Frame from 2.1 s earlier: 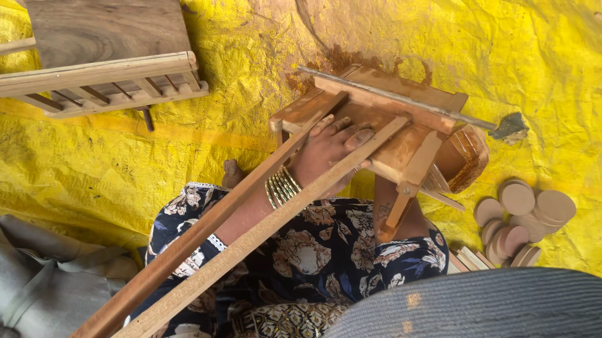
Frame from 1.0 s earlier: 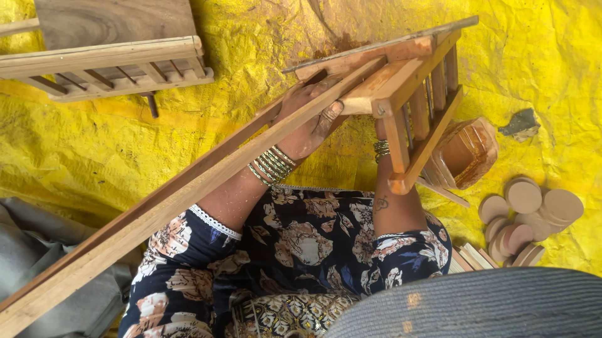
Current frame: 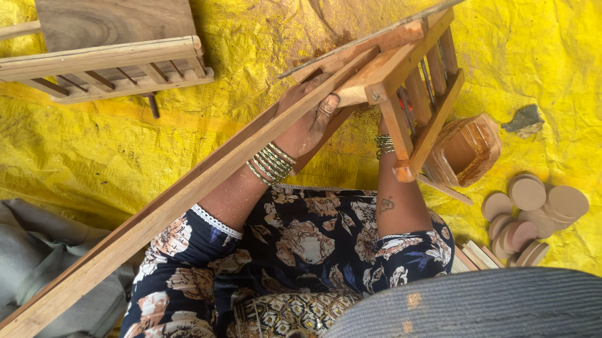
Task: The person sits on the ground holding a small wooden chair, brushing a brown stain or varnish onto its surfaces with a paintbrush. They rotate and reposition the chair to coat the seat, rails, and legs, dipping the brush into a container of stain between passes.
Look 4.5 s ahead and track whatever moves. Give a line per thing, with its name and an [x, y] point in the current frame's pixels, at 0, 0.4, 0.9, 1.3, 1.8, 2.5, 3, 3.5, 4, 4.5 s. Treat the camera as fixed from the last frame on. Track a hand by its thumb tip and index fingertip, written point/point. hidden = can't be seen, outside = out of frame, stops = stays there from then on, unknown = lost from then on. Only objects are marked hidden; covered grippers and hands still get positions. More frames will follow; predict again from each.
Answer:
stained wooden chair-like cart with long poles: [360, 84] [364, 95] [363, 95] [361, 90] [361, 87] [360, 88] [359, 87] [347, 81] [318, 66] [307, 63]
orange-handled paintbrush: [404, 98] hidden hidden hidden hidden hidden [372, 108] [349, 112] [325, 118] [324, 107]
left hand: [337, 96]/[332, 73] [341, 104]/[336, 77] [338, 104]/[332, 76] [338, 101]/[331, 75] [337, 97]/[329, 72] [336, 98]/[326, 73] [333, 98]/[324, 74] [319, 90]/[313, 68] [287, 59]/[290, 47] [277, 49]/[283, 48]

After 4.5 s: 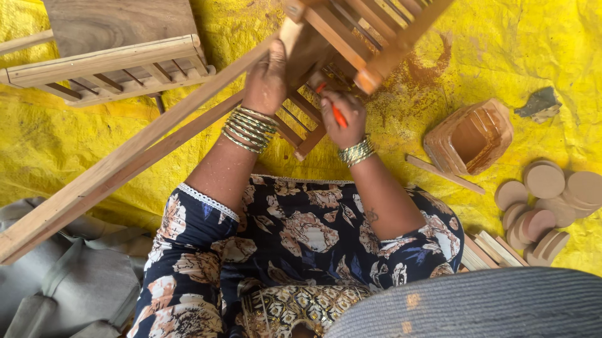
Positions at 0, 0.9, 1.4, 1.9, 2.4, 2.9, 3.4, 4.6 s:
stained wooden chair-like cart with long poles: [309, 54] [288, 46] [285, 47] [288, 50] [285, 49] [286, 49] [288, 54] [300, 59]
orange-handled paintbrush: [327, 99] [310, 115] [312, 113] [318, 122] [321, 113] [315, 124] [317, 88] [353, 70]
left hand: [277, 42]/[285, 41] [241, 25]/[262, 35] [239, 29]/[264, 48] [244, 32]/[265, 48] [241, 31]/[263, 45] [243, 32]/[264, 45] [245, 34]/[270, 58] [264, 49]/[269, 44]
right hand: [323, 96]/[323, 92] [315, 114]/[310, 118] [319, 112]/[313, 112] [317, 116]/[315, 120] [325, 113]/[320, 116] [317, 119]/[314, 122] [329, 96]/[325, 84] [352, 73]/[353, 64]

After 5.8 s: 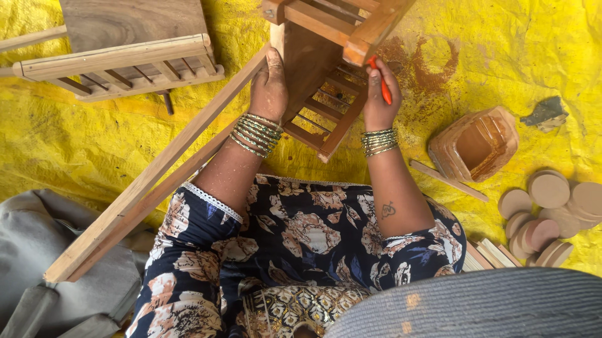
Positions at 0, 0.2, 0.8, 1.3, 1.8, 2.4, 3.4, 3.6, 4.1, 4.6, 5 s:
stained wooden chair-like cart with long poles: [309, 61] [309, 65] [309, 65] [301, 58] [291, 59] [293, 59] [295, 57] [300, 60] [308, 64] [312, 63] [313, 62]
orange-handled paintbrush: [375, 68] [344, 76] [329, 81] [378, 45] [358, 43] [321, 73] [358, 59] [373, 57] [380, 53] [366, 56] [390, 62]
left hand: [273, 51]/[279, 52] [276, 53]/[282, 58] [280, 56]/[282, 50] [263, 46]/[269, 41] [249, 41]/[266, 42] [257, 44]/[268, 46] [255, 43]/[266, 45] [262, 51]/[272, 49] [275, 57]/[274, 49] [280, 57]/[278, 47] [280, 55]/[281, 48]
right hand: [373, 70]/[376, 58] [354, 95]/[347, 76] [332, 105]/[338, 78] [372, 47]/[379, 30] [357, 48]/[363, 30] [332, 81]/[325, 67] [357, 61]/[358, 54] [376, 60]/[369, 49] [386, 51]/[386, 41] [380, 49]/[376, 47] [397, 49]/[394, 39]

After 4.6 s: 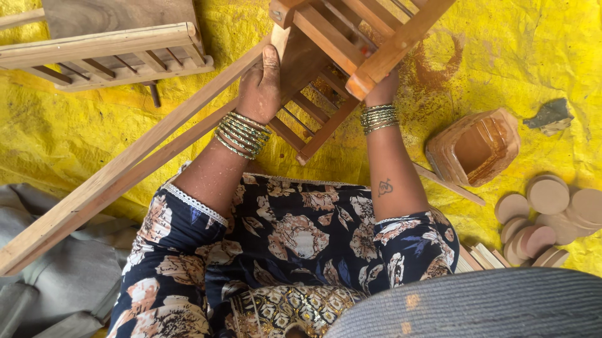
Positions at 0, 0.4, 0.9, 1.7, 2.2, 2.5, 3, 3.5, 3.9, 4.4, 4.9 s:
stained wooden chair-like cart with long poles: [306, 56] [307, 56] [304, 55] [291, 53] [290, 52] [290, 52] [292, 53] [292, 50] [297, 46] [308, 48] [342, 67]
orange-handled paintbrush: [365, 50] [389, 58] [415, 64] [364, 63] [362, 67] [383, 42] [365, 55] [346, 64] [331, 105] [338, 97] [457, 123]
left hand: [270, 50]/[270, 39] [271, 48]/[273, 39] [269, 49]/[272, 39] [248, 40]/[260, 36] [249, 37]/[266, 50] [249, 38]/[266, 53] [250, 38]/[267, 44] [249, 33]/[265, 32] [245, 26]/[270, 33] [244, 15]/[298, 3] [293, 36]/[315, 21]
right hand: [379, 43]/[375, 41] [397, 43]/[394, 32] [415, 43]/[412, 30] [363, 51]/[359, 50] [357, 58]/[355, 57] [397, 49]/[386, 41] [380, 56]/[370, 52] [361, 62]/[351, 59] [333, 100]/[326, 104] [334, 102]/[333, 91] [447, 134]/[454, 127]

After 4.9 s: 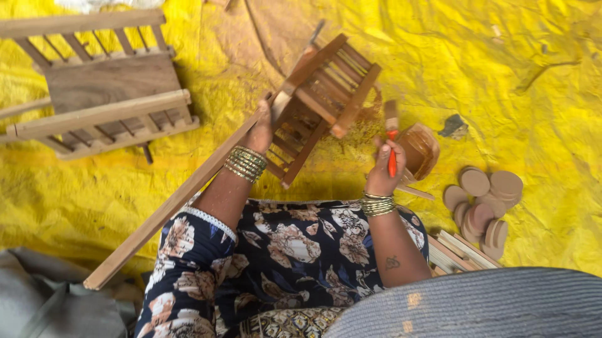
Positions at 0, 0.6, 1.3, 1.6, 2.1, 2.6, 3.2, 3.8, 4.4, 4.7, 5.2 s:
stained wooden chair-like cart with long poles: [301, 108] [313, 105] [309, 100] [314, 110] [320, 120] [306, 100] [329, 92] [310, 87] [311, 94] [311, 95] [305, 96]
orange-handled paintbrush: [391, 137] [369, 117] [404, 67] [395, 75] [440, 198] [429, 168] [420, 160] [434, 159] [418, 163] [415, 160] [421, 156]
left hand: [263, 90]/[274, 82] [290, 105]/[313, 64] [298, 198]/[267, 164] [288, 191]/[289, 175] [300, 126]/[306, 110] [265, 85]/[266, 82] [268, 118]/[248, 101] [237, 128]/[208, 101] [251, 139]/[231, 110] [270, 144]/[260, 119] [267, 136]/[261, 112]
right hand: [387, 146]/[390, 141] [335, 133]/[348, 133] [375, 85]/[387, 86] [368, 97]/[379, 91] [457, 204]/[440, 193] [449, 166]/[434, 156] [415, 147]/[417, 151] [447, 154]/[446, 156] [433, 155]/[433, 160] [433, 154]/[435, 155] [432, 151]/[427, 151]

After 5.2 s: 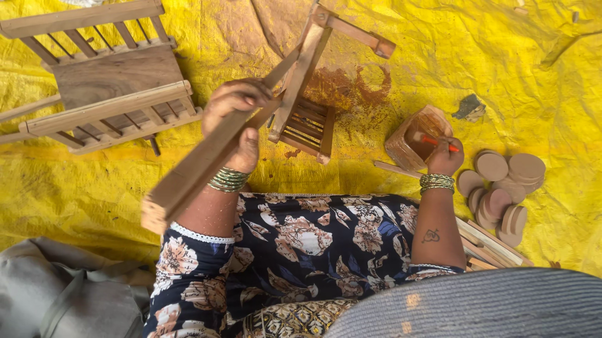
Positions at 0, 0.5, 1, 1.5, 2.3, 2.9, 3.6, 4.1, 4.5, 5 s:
orange-handled paintbrush: [431, 141] [459, 137] [350, 143] [366, 78] [338, 109] [341, 85] [349, 83] [341, 84] [351, 100] [346, 100]
left hand: [261, 126]/[254, 101] [269, 133]/[264, 108] [279, 121]/[278, 89] [280, 121]/[279, 91] [285, 125]/[281, 95] [283, 125]/[282, 96] stops
right hand: [443, 134]/[438, 135] [483, 152]/[468, 149] [375, 155]/[368, 153] [379, 107]/[378, 97] [352, 114]/[347, 115] [348, 111]/[346, 95] [352, 109]/[354, 92] [345, 111]/[347, 96] [354, 123]/[353, 109] [354, 119]/[351, 110]

